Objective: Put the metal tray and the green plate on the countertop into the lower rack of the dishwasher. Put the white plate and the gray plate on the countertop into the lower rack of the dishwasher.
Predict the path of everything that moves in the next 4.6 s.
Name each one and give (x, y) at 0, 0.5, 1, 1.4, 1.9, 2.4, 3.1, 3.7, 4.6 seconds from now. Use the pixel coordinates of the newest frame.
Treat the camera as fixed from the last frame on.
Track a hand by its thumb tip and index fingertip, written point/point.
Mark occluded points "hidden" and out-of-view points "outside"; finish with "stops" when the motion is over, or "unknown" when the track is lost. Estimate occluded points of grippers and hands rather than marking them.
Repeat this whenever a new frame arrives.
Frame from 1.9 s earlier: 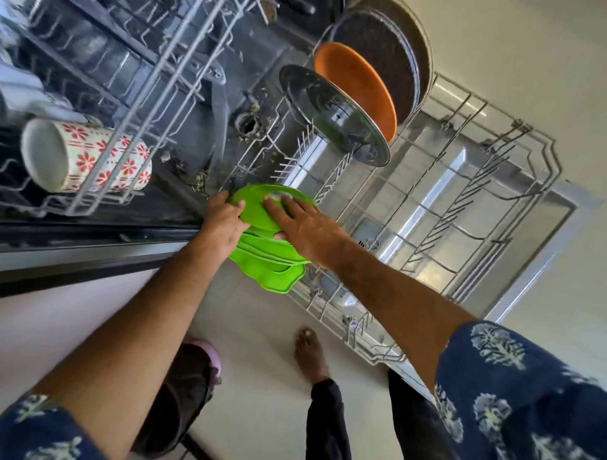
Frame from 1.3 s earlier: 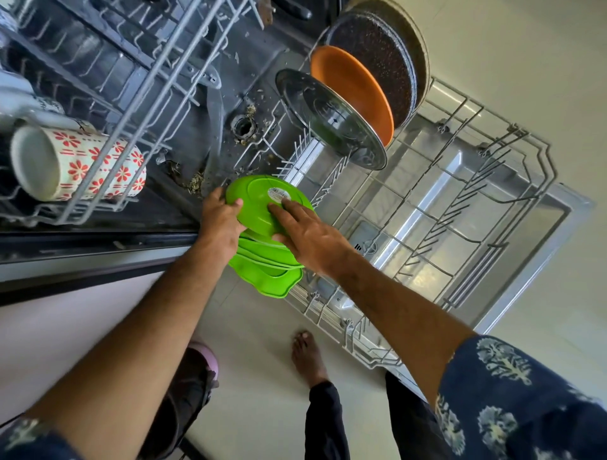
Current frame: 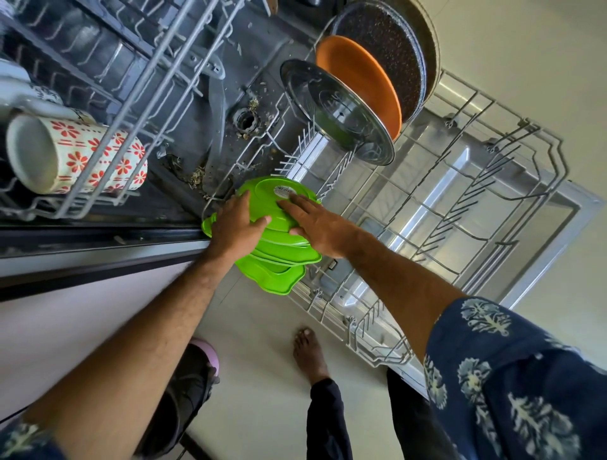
white plate: hidden hidden hidden outside outside hidden outside hidden (298, 182)
left hand: (269, 219)/(246, 195) (269, 246)/(251, 204) (255, 376)/(199, 307) unknown
right hand: (291, 226)/(284, 197) (302, 230)/(297, 197) (286, 354)/(264, 260) unknown

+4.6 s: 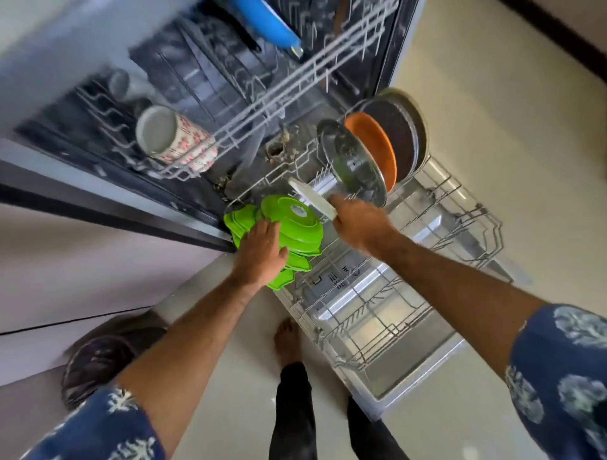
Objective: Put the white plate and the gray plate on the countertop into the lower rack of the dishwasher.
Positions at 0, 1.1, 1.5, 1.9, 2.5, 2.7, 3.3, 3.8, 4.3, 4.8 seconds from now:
white plate: (314, 199) (299, 213) stops
gray speckled plate: hidden hidden hidden hidden hidden hidden hidden outside (340, 244) (295, 201)
left hand: (287, 247)/(276, 221) (269, 282)/(250, 240) outside unknown
right hand: (337, 217)/(332, 203) (299, 266)/(301, 228) outside/(132, 453) unknown

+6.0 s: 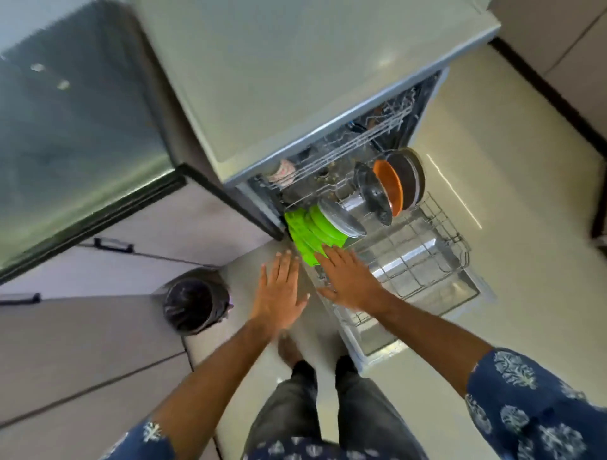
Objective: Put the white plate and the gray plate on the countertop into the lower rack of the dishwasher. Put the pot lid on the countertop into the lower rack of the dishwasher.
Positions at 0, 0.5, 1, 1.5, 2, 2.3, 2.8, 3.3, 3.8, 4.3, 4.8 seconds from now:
large glass pot lid: outside outside outside outside outside outside outside outside (462, 386) (471, 265) (462, 232)
left hand: (307, 295)/(292, 261) outside/(58, 442) outside outside outside outside outside outside (443, 345)/(453, 329) (426, 290)/(420, 271) (417, 271)/(398, 247)
right hand: (317, 287)/(317, 250) (121, 433)/(88, 384) outside outside outside outside outside outside (480, 391)/(458, 358) (491, 267)/(481, 260) (470, 229)/(469, 233)

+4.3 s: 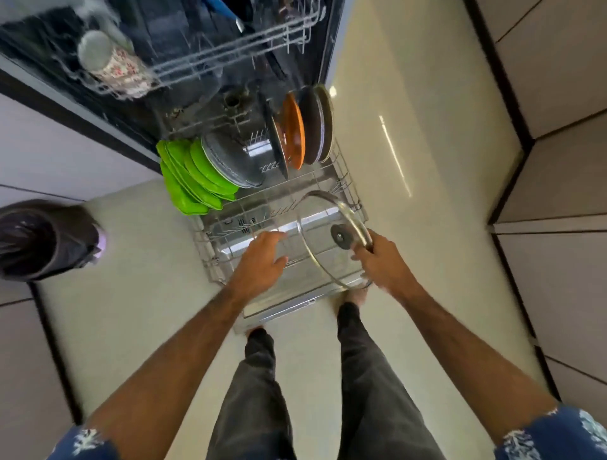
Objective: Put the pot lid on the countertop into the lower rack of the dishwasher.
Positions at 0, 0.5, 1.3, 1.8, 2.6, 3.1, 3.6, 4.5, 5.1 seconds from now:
large glass pot lid: (336, 239) (352, 198) (329, 196) (333, 201) stops
left hand: (284, 262)/(285, 239) (305, 236)/(290, 205) (303, 232)/(289, 201) (310, 252)/(289, 219) outside unknown
right hand: (356, 245)/(350, 235) (362, 196)/(361, 200) (332, 219)/(338, 195) (342, 239)/(346, 201) outside unknown

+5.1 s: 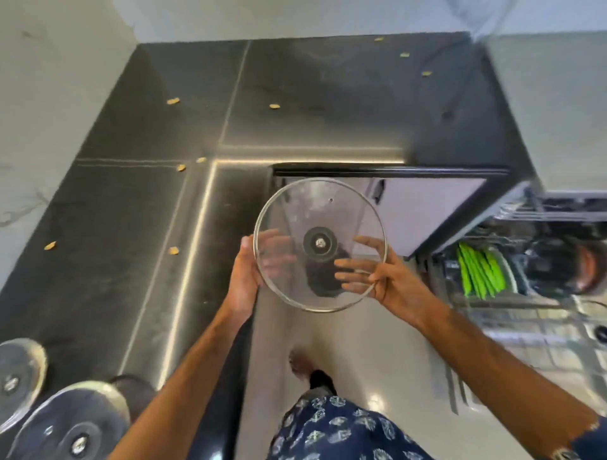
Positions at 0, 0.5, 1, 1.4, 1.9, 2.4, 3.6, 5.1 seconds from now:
large glass pot lid: (321, 245) outside outside outside outside (598, 325) (581, 326) hidden
left hand: (262, 235)/(278, 235) (570, 361)/(584, 362) outside outside (555, 346)/(542, 316) (541, 344)/(529, 310) (558, 343)/(548, 315) outside
right hand: (369, 283)/(352, 244) outside outside outside outside outside (594, 333)/(595, 324) outside

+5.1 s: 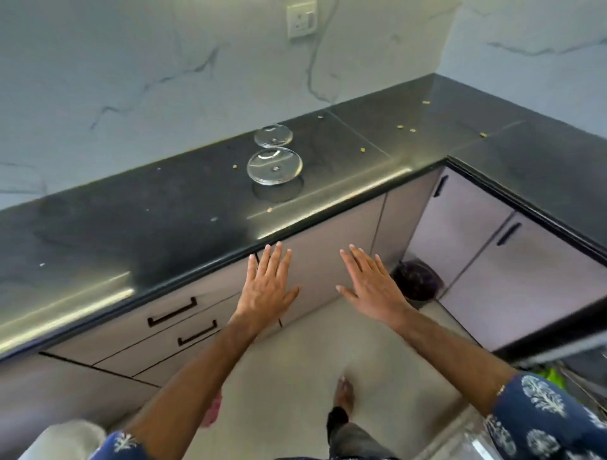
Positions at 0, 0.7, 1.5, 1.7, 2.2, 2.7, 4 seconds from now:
medium glass pot lid: (275, 166) (271, 146) (327, 173) (376, 234) outside outside outside
left hand: (297, 284)/(283, 255) (258, 175)/(246, 173) (323, 183)/(332, 184) (383, 227)/(392, 232) outside/(506, 453) outside outside
right hand: (339, 287)/(346, 251) (298, 169)/(311, 167) (353, 195)/(346, 195) (400, 267)/(393, 256) outside outside outside

